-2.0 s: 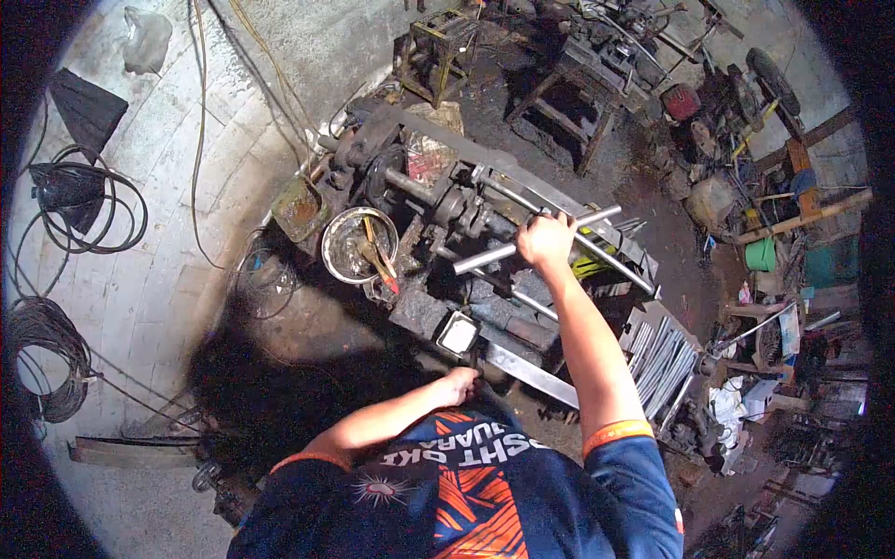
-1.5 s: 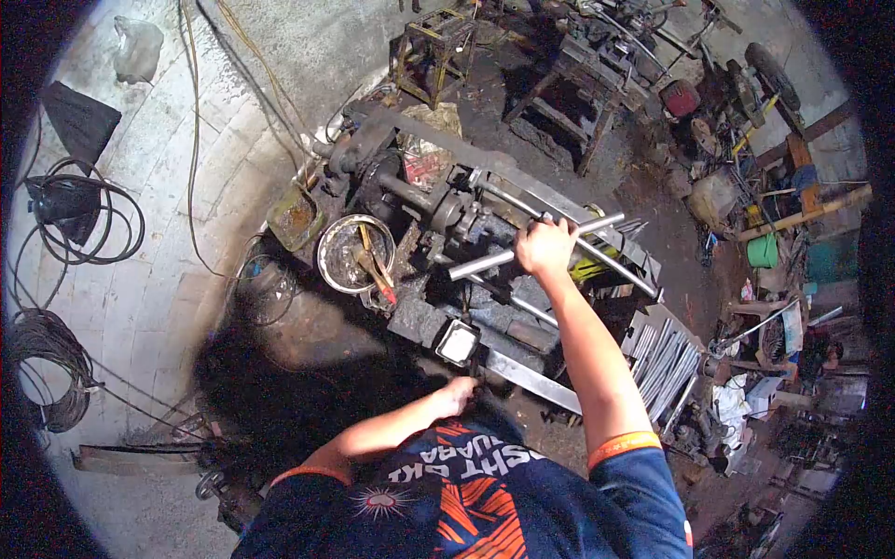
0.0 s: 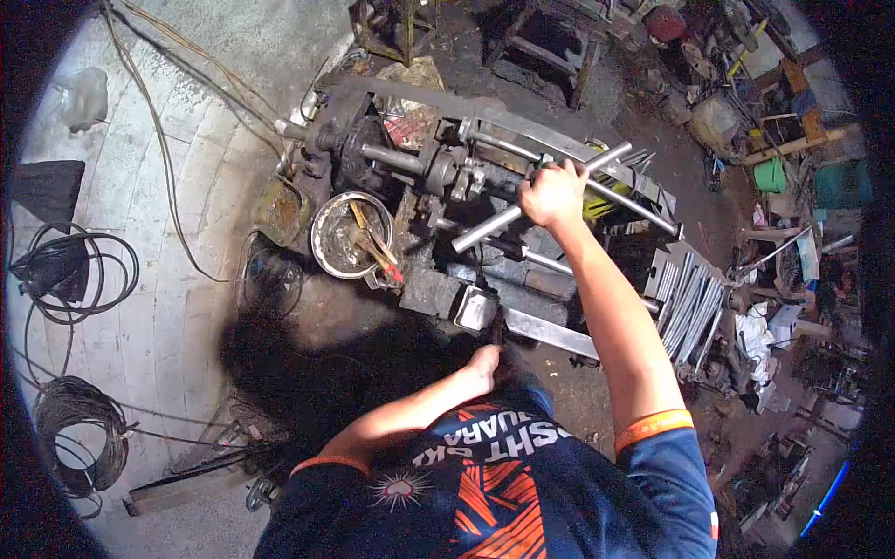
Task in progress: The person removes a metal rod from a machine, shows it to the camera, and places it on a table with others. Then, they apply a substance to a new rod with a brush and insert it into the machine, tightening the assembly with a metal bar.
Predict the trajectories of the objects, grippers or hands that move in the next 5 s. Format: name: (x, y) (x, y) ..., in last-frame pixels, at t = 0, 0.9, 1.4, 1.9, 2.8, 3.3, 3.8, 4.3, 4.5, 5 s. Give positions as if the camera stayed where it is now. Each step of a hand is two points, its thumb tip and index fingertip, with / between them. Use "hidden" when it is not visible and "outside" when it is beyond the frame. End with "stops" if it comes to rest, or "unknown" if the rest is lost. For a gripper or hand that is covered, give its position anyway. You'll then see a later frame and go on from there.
left hand: (504, 351)/(517, 351) (497, 345)/(506, 348) (504, 350)/(508, 355) (494, 358)/(495, 347) (494, 360)/(504, 351) (526, 316)/(522, 308) (531, 284)/(528, 283) (531, 290)/(527, 292) (530, 294)/(526, 292) (533, 295)/(530, 285)
right hand: (529, 186)/(543, 186) (529, 186)/(541, 187) (528, 183)/(539, 183) (527, 184)/(539, 183) (528, 184)/(539, 184) (543, 172)/(554, 171) (560, 165)/(567, 163) stops

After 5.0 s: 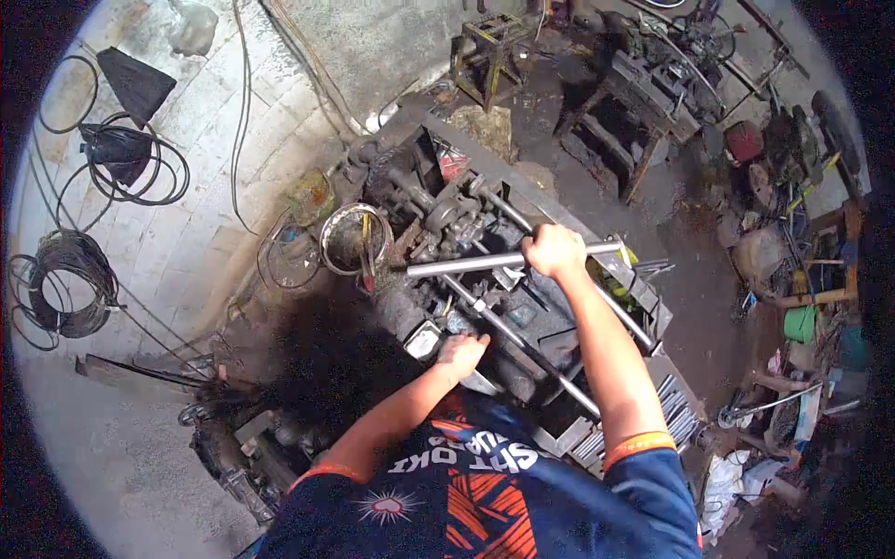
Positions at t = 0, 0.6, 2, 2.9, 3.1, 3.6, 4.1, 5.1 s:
left hand: (477, 351)/(480, 342) (477, 350)/(480, 344) (455, 351)/(479, 337) (451, 350)/(481, 337) (460, 349)/(485, 335) (453, 352)/(482, 339) (479, 349)/(478, 331) (464, 350)/(465, 349)
right hand: (530, 242)/(543, 245) (529, 246)/(541, 246) (481, 257)/(505, 248) (477, 255)/(504, 245) (478, 251)/(502, 247) (489, 253)/(503, 250) (488, 250)/(502, 249) (480, 260)/(502, 251)

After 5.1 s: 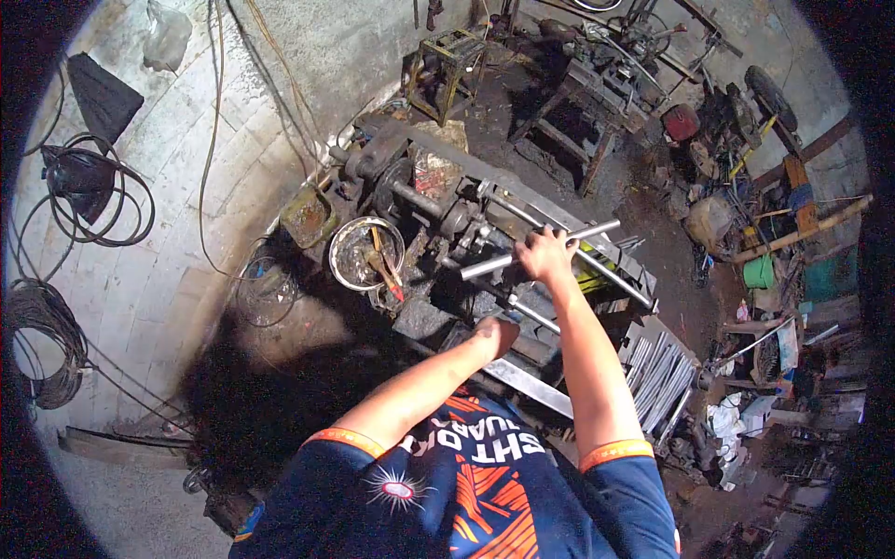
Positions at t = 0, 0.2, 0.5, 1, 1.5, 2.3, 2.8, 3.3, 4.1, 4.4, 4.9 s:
left hand: (503, 339)/(503, 339) (504, 339)/(505, 337) (505, 344)/(513, 339) (505, 344)/(509, 341) (505, 346)/(509, 344) (495, 351)/(499, 344) stops

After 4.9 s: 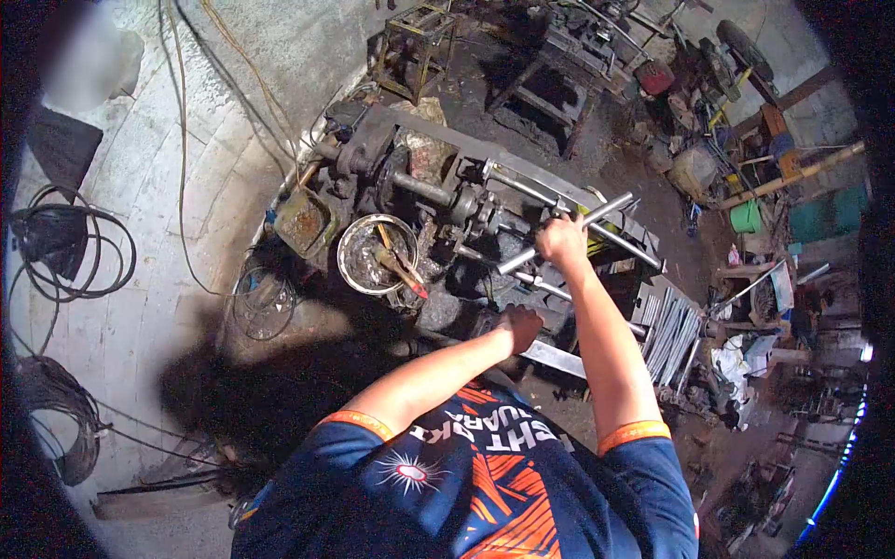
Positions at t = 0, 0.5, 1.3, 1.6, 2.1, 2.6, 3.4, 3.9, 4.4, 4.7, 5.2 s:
left hand: (525, 332)/(531, 324) (527, 325)/(530, 319) (529, 316)/(527, 315) (528, 317)/(526, 315) (533, 316)/(531, 316) (537, 320)/(535, 319) (539, 319)/(535, 319) (537, 313)/(538, 311) (535, 326)/(540, 323) (535, 328)/(538, 324) (543, 329)/(543, 318)
right hand: (542, 233)/(550, 233) (541, 232)/(553, 229) (542, 233)/(555, 232) (539, 233)/(554, 231) (540, 235)/(550, 228) (541, 234)/(553, 224) (542, 239)/(556, 230) (543, 238)/(561, 218) stops

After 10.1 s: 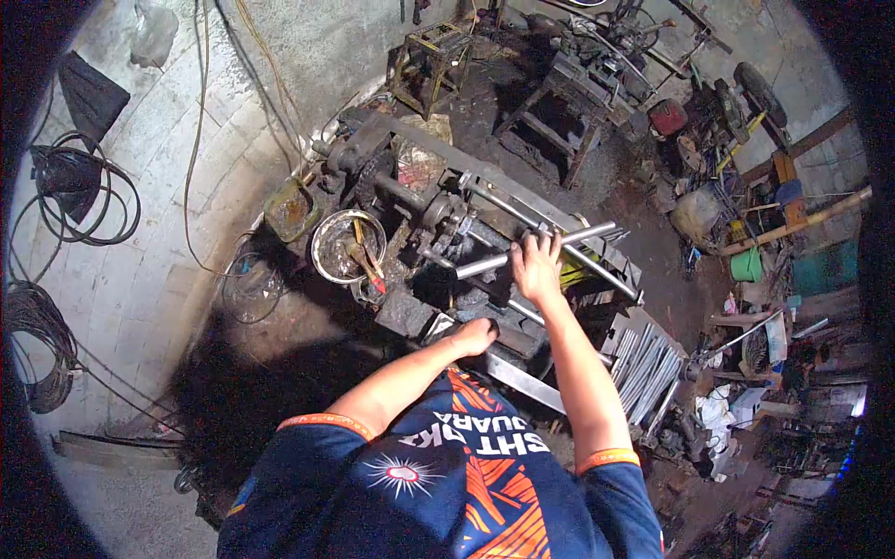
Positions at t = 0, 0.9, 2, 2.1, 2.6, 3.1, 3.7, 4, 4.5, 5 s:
right hand: (514, 251)/(527, 241) (545, 257)/(549, 246) (547, 254)/(548, 232) (547, 253)/(549, 232) (549, 252)/(551, 233) (547, 251)/(543, 235) (547, 253)/(540, 242) (544, 251)/(540, 240) (546, 253)/(547, 246) (546, 250)/(547, 247)

